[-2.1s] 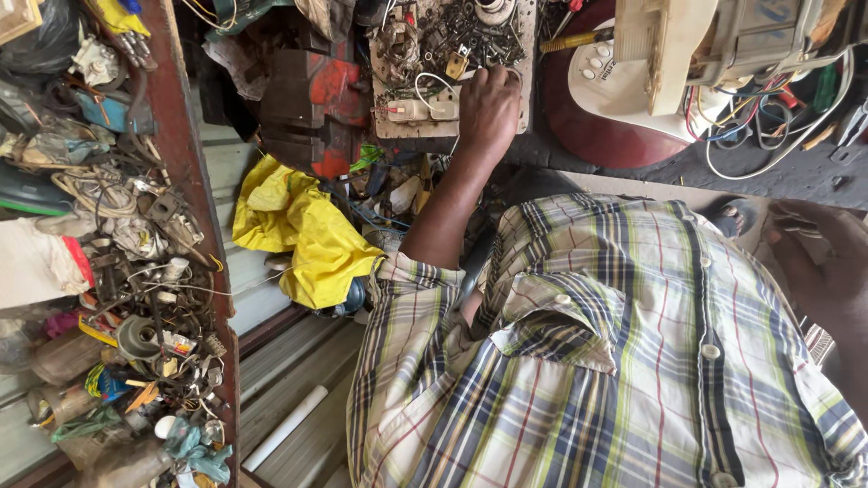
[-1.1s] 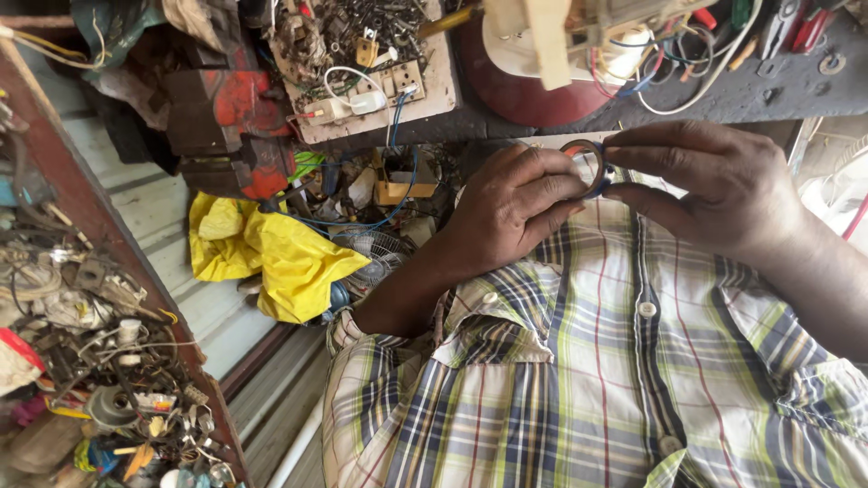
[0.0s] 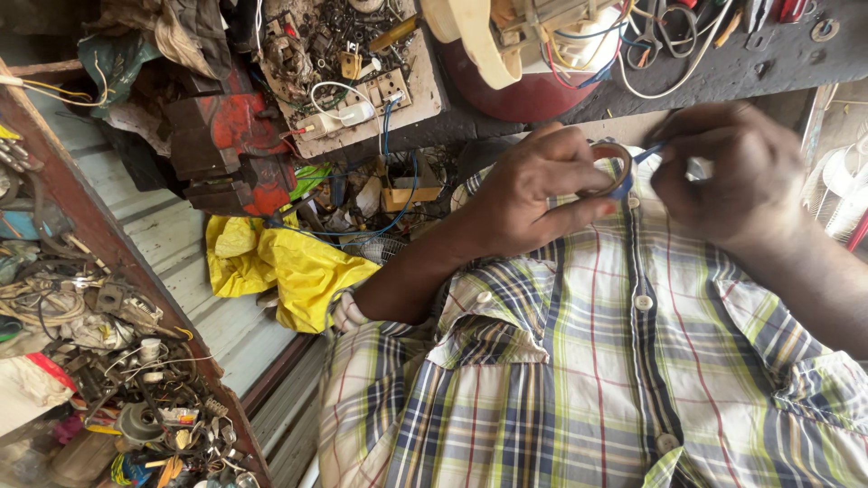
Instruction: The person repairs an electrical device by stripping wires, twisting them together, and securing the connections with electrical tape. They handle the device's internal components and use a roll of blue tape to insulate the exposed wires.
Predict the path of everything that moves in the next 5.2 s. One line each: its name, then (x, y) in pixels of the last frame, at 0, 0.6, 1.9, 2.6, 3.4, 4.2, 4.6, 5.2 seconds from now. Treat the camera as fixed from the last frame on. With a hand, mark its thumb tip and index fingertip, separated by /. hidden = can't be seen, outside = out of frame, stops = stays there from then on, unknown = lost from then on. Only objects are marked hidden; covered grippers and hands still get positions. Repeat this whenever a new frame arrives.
roll of blue electrical tape: (606, 169) (561, 200) (601, 182) (604, 193) (681, 177) (415, 32) (407, 35) (407, 35)
strip of blue tape: (648, 153) (666, 166) hidden hidden hidden hidden (666, 180) (601, 178)
left hand: (610, 215)/(613, 187) (573, 234)/(539, 213) (656, 219)/(680, 152) (646, 232)/(669, 161) (694, 170)/(724, 135) (423, 42)/outside (466, 165)/(464, 135) (587, 212)/(587, 183)
right hand: (662, 145)/(687, 144) (748, 150)/(772, 136) (671, 213)/(665, 182) (664, 198)/(663, 181) (707, 144)/(712, 147) (720, 143)/(714, 149) (676, 183)/(679, 166) (601, 192)/(612, 161)

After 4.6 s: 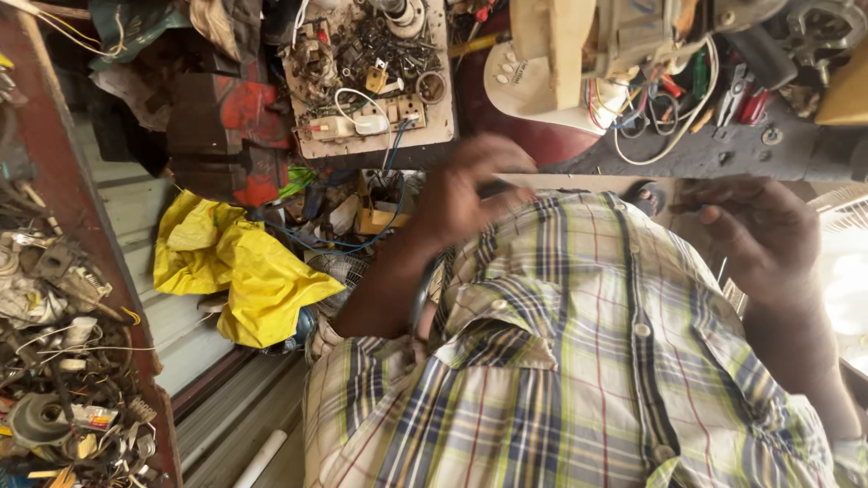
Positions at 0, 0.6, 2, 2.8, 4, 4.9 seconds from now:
strip of blue tape: (697, 211) (658, 203) (651, 151) (628, 97) (632, 88) hidden
bundle of colored motor wires: (614, 103) (614, 103) (614, 103) (647, 63) (657, 60) (653, 69)
left hand: (529, 195)/(525, 171) (650, 231)/(652, 206) (603, 102)/(636, 50) (616, 99)/(636, 66) (613, 100)/(640, 52) (616, 111)/(632, 82)
right hand: (707, 214)/(707, 200) (654, 217)/(663, 191) (663, 162)/(658, 154) (632, 109)/(617, 103) (627, 102)/(622, 84) (627, 102)/(626, 87)

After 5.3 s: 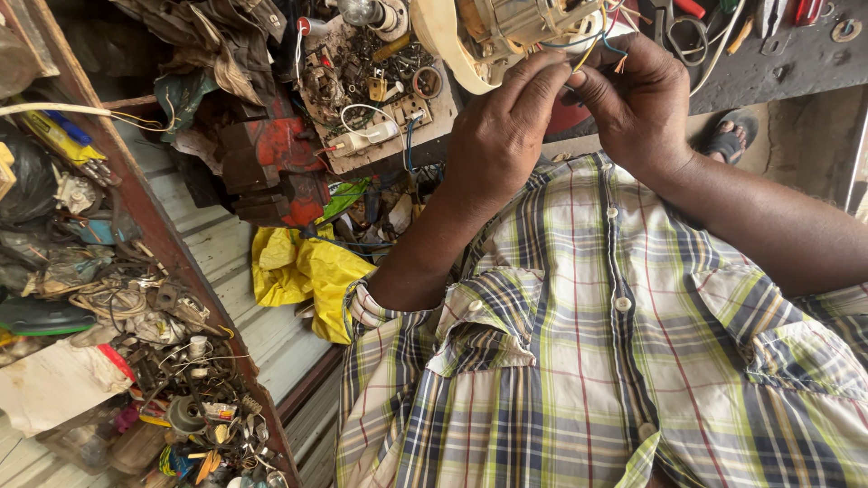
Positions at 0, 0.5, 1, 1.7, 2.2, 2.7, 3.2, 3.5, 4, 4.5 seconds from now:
strip of blue tape: hidden (564, 83) (569, 86) (577, 114) (596, 130) (616, 93) (590, 94) (583, 69) (579, 70) hidden
bundle of colored motor wires: (591, 42) (584, 50) (589, 49) (584, 53) (594, 61) (580, 60) (567, 58) (578, 54) stops
left hand: (549, 96)/(560, 59) (540, 100)/(546, 68) (554, 95)/(551, 48) (556, 104)/(564, 65) (573, 112)/(569, 77) (564, 104)/(567, 63) (552, 91)/(545, 24) (554, 92)/(539, 43) (563, 98)/(551, 58) (562, 107)/(560, 65)
right hand: (573, 81)/(572, 56) (572, 84)/(575, 73) (571, 82)/(575, 73) (577, 92)/(577, 102) (606, 93)/(593, 113) (596, 98)/(604, 85) (571, 84)/(573, 93) (596, 84)/(587, 80) (591, 92)/(583, 79) (580, 95)/(579, 72)

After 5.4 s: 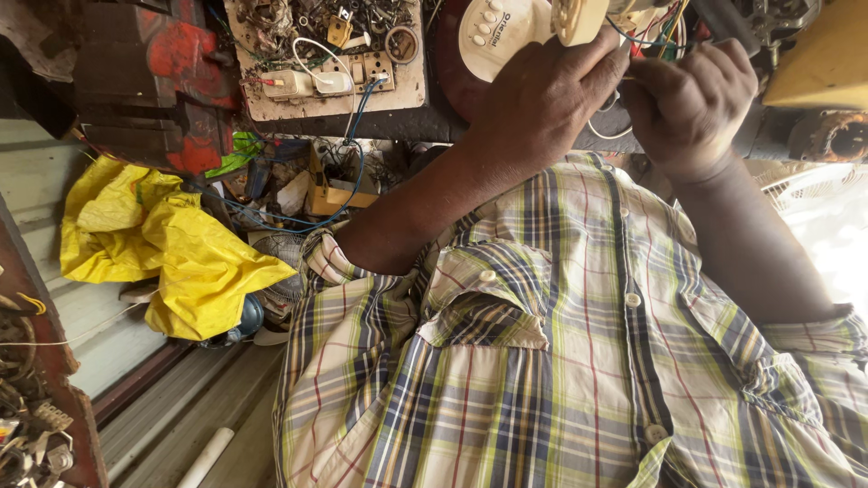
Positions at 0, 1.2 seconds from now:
right hand: (628, 63)/(636, 67) (667, 54)/(663, 50)

